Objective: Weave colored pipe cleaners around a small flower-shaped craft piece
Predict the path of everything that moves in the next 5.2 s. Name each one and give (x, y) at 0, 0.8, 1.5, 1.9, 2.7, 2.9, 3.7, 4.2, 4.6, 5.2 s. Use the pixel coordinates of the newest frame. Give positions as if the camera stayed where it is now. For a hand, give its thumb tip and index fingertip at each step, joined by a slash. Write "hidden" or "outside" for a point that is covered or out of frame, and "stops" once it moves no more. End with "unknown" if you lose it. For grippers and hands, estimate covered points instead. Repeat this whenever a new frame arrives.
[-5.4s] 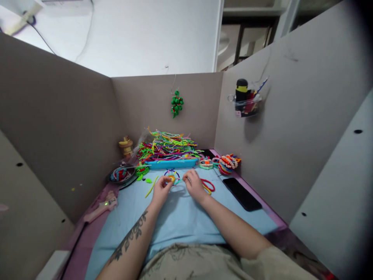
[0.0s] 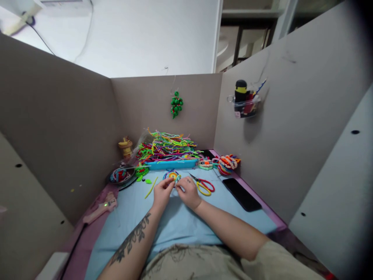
right hand: (177, 186)/(176, 188) (179, 181)/(179, 181) (178, 182)/(181, 185) (176, 186)/(175, 186) (181, 180)/(182, 181) (181, 179)/(182, 181) (184, 174)/(186, 180) unknown

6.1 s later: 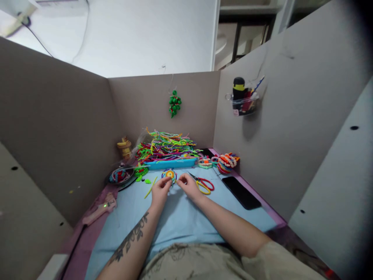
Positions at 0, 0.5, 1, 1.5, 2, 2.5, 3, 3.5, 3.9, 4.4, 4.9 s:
right hand: (177, 181)/(178, 182) (175, 188)/(176, 190) (176, 183)/(177, 179) (180, 179)/(180, 176) (181, 176)/(182, 180) (178, 180)/(178, 177) (179, 181)/(177, 182) (179, 181)/(177, 182) (180, 181)/(177, 181) (179, 181)/(176, 182) (180, 181)/(178, 179)

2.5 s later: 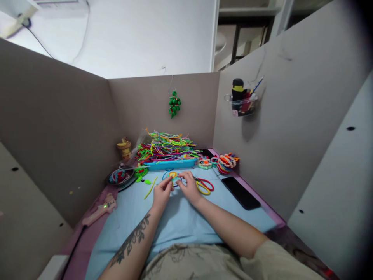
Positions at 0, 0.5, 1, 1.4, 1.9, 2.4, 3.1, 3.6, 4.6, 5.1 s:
pink hot glue gun: (104, 208) (104, 208) (104, 208) (104, 208) (104, 208) (104, 208) (104, 208) (104, 208) (97, 209) (96, 185)
right hand: (178, 181)/(178, 177) (179, 181)/(177, 183) (179, 181)/(177, 183) (180, 182)/(177, 182) (179, 181)/(176, 183) (180, 181)/(178, 180) (179, 182)/(176, 182) (180, 181)/(177, 181) (77, 228)/(82, 225) (94, 187)/(93, 192)

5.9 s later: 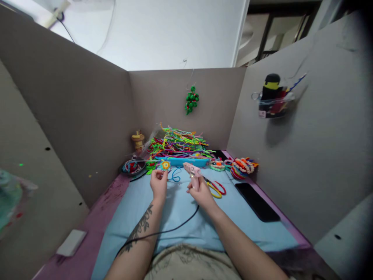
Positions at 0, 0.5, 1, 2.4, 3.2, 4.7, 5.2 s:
pink hot glue gun: (193, 173) (189, 181) stops
left hand: (168, 171)/(162, 173) (171, 173)/(167, 175) (171, 174)/(168, 178) stops
right hand: (191, 189)/(190, 177) (186, 188)/(182, 178) (186, 189)/(182, 180) (186, 188)/(182, 175) stops

